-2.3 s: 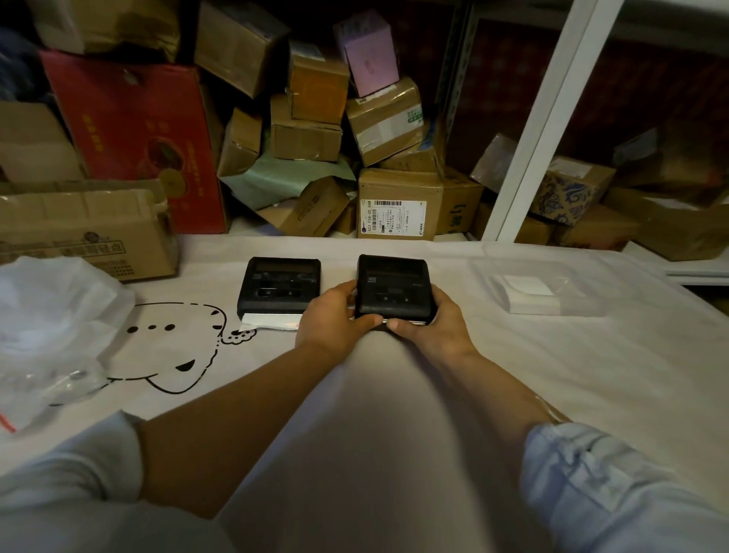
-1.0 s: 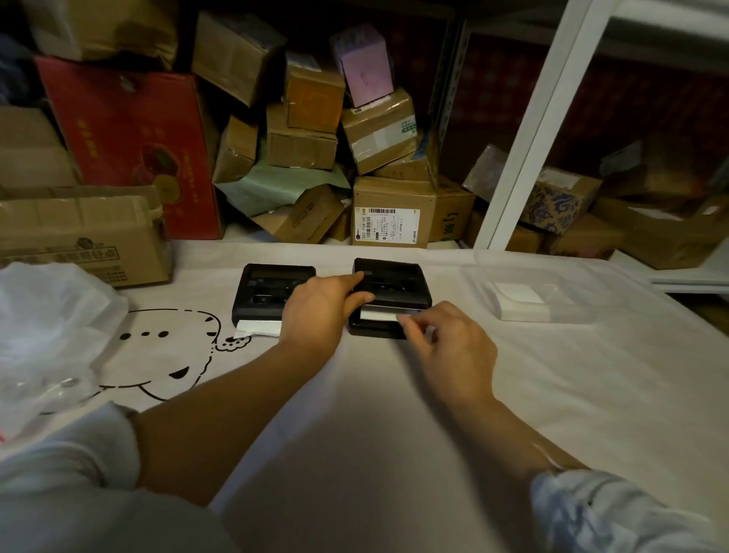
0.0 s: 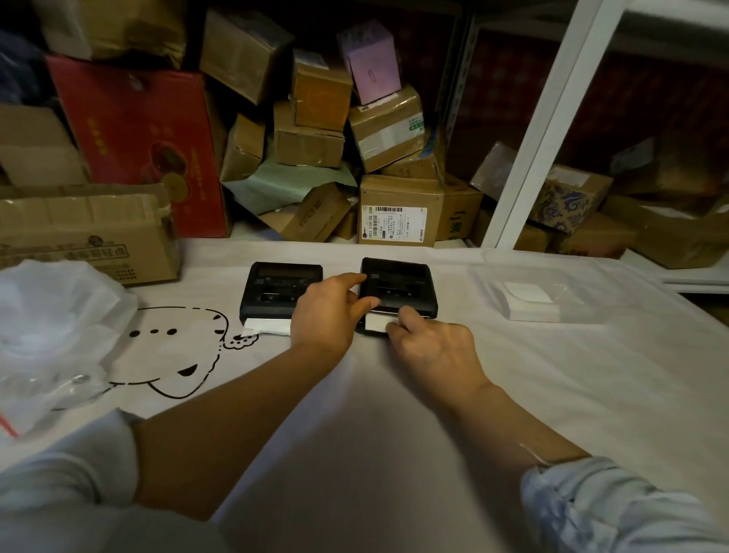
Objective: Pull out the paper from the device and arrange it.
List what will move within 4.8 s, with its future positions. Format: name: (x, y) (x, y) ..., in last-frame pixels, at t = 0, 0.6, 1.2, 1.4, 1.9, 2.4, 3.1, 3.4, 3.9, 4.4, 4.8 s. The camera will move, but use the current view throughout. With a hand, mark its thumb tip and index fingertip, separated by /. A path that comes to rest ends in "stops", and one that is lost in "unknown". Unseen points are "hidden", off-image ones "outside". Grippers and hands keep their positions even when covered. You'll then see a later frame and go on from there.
white label paper with red logo: (380, 323) (384, 313) (387, 304) (385, 306) (390, 308) (380, 324) (376, 327) (375, 327) (382, 327) (384, 329) (398, 331)
left hand: (376, 296)/(362, 269) (372, 311)/(361, 278) (378, 271)/(380, 258) (387, 271)/(389, 252) (382, 272)/(388, 252) (374, 304)/(380, 283) (371, 309)/(363, 291) (371, 309)/(361, 297) (377, 315)/(361, 296) (373, 324)/(361, 304) (372, 322)/(355, 294)
right hand: (419, 372)/(412, 352) (409, 357)/(406, 346) (401, 351)/(399, 315) (382, 317)/(394, 279) (428, 375)/(415, 353) (423, 370)/(413, 352) (409, 353)/(405, 340) (406, 348)/(405, 336) (407, 340)/(405, 333) (410, 345)/(406, 334) (427, 297)/(422, 308)

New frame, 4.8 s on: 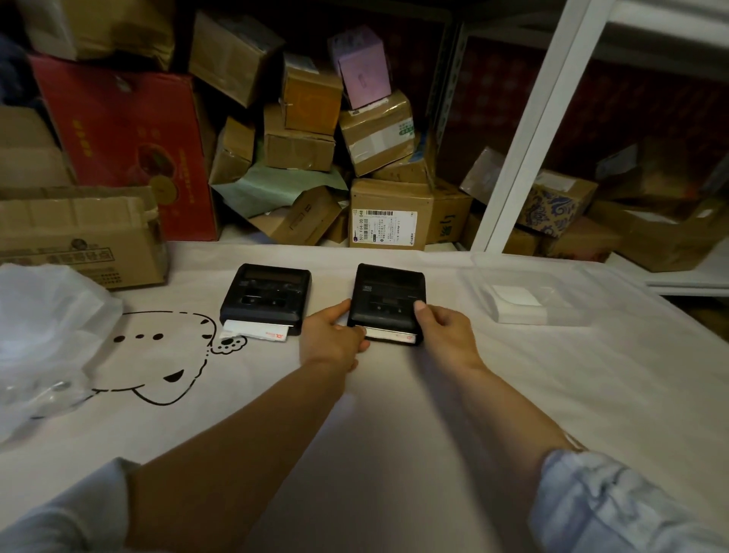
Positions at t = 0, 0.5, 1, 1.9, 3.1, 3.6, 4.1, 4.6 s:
left hand: (362, 326)/(345, 298) (364, 330)/(344, 299) (364, 331)/(346, 304) (367, 332)/(348, 307) (368, 337)/(340, 294) (363, 341)/(343, 304) (365, 330)/(349, 333) (370, 333)/(370, 346)
right hand: (417, 301)/(412, 312) (414, 306)/(407, 306) (415, 311)/(411, 306) (352, 301)/(403, 291) (376, 322)/(395, 290) stops

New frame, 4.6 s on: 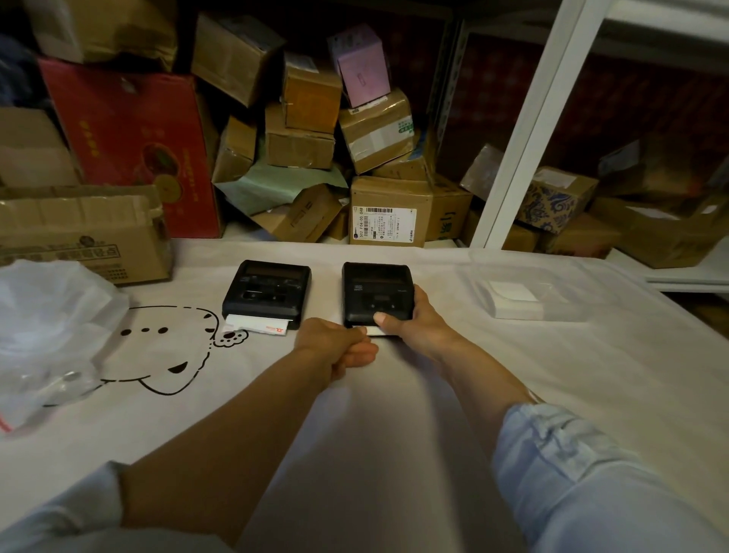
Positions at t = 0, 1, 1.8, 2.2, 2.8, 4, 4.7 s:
left hand: (367, 327)/(368, 340) (366, 330)/(371, 339) (368, 331)/(372, 344) (369, 329)/(393, 293) (363, 315)/(397, 288) (361, 327)/(395, 296) (367, 324)/(394, 297)
right hand: (372, 313)/(396, 286) (362, 313)/(393, 288) (377, 329)/(372, 339) (374, 334)/(374, 338) (379, 338)/(374, 339) (379, 340)/(370, 345) (422, 316)/(419, 331)

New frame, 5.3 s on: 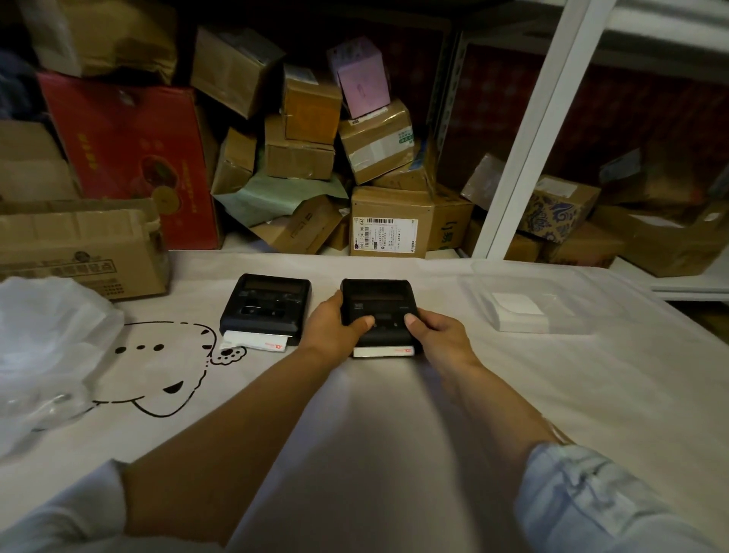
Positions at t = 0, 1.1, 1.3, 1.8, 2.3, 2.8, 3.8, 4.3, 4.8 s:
white label paper with red logo: (383, 351) (383, 351) (383, 351) (383, 351) (372, 326) (375, 331) (371, 325) (378, 320) (388, 315)
left hand: (371, 318)/(354, 294) (366, 322)/(358, 307) (373, 340)/(360, 308) (336, 254)/(347, 294) (327, 286)/(342, 274) (349, 310)/(356, 285) (352, 304)/(357, 294) (348, 309)/(351, 302) (359, 286)/(357, 295)
right hand: (409, 315)/(404, 310) (408, 317)/(400, 314) (390, 338)/(398, 312) (430, 282)/(405, 294) (376, 295)/(364, 280) (377, 305)/(361, 291) (359, 345)/(366, 313) (374, 350)/(372, 331) (387, 312)/(410, 301)

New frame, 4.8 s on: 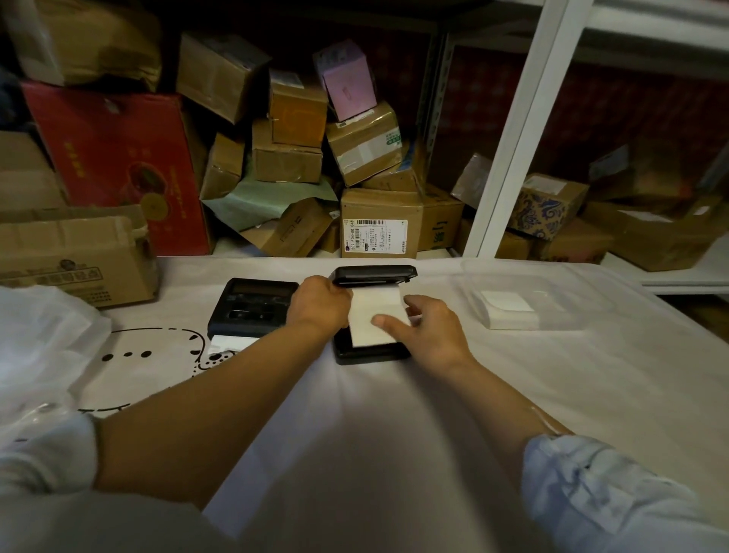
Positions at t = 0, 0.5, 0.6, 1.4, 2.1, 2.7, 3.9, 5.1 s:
white label paper with red logo: (377, 316) (380, 354) (378, 357) (383, 357) (378, 360) stops
left hand: (347, 287)/(346, 297) (346, 330)/(339, 316) (336, 332)/(336, 317) (350, 310)/(340, 323) (348, 324)/(341, 328) (351, 311)/(347, 322) (343, 311)/(339, 311) (344, 318)/(338, 311)
right hand: (375, 312)/(399, 301) (398, 325)/(406, 330) (399, 330)/(408, 334) (412, 344)/(418, 333) (407, 356)/(415, 345) (408, 305)/(407, 318) (389, 316)/(402, 318) (386, 315)/(386, 321)

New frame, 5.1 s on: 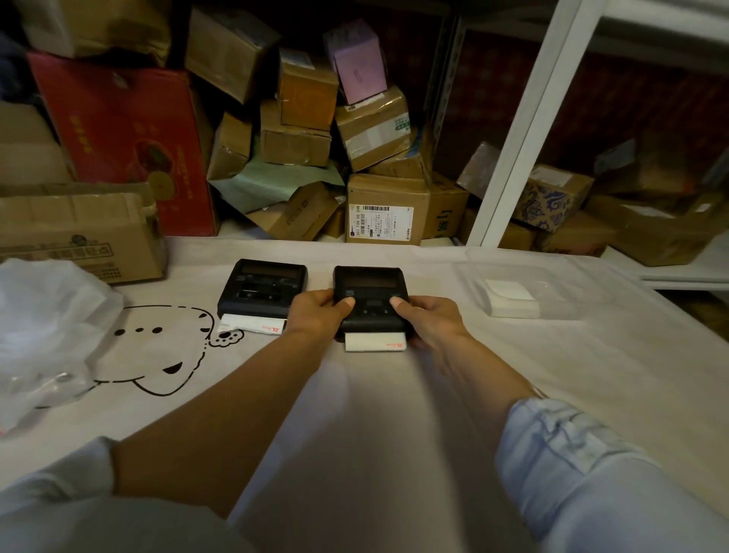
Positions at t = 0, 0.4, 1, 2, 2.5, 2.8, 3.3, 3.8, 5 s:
black portable label printer: (371, 301) (374, 300) (372, 300) (360, 270) stops
black portable label printer: (263, 290) (263, 290) (263, 290) (270, 270) (273, 272) (271, 271) stops
white label paper with red logo: (375, 341) (375, 341) (374, 342) (365, 316) (361, 304) (365, 303) stops
white label paper with red logo: (251, 325) (251, 325) (251, 325) (267, 308) (278, 298) (259, 295) (259, 295) (259, 295) (229, 292)
left hand: (352, 301)/(344, 294) (361, 318)/(366, 278) (355, 308)/(358, 274) (306, 288)/(263, 248) (276, 277)/(259, 252) (260, 270)/(254, 229) (325, 309)/(355, 264) (251, 281)/(273, 245) (253, 275)/(255, 264)
right hand: (392, 299)/(392, 305) (391, 329)/(402, 352) (393, 322)/(406, 342) (330, 289)/(385, 246) (370, 273)/(393, 256) (380, 286)/(392, 300) (369, 310)/(373, 313) (309, 304)/(307, 316) (273, 305)/(273, 309)

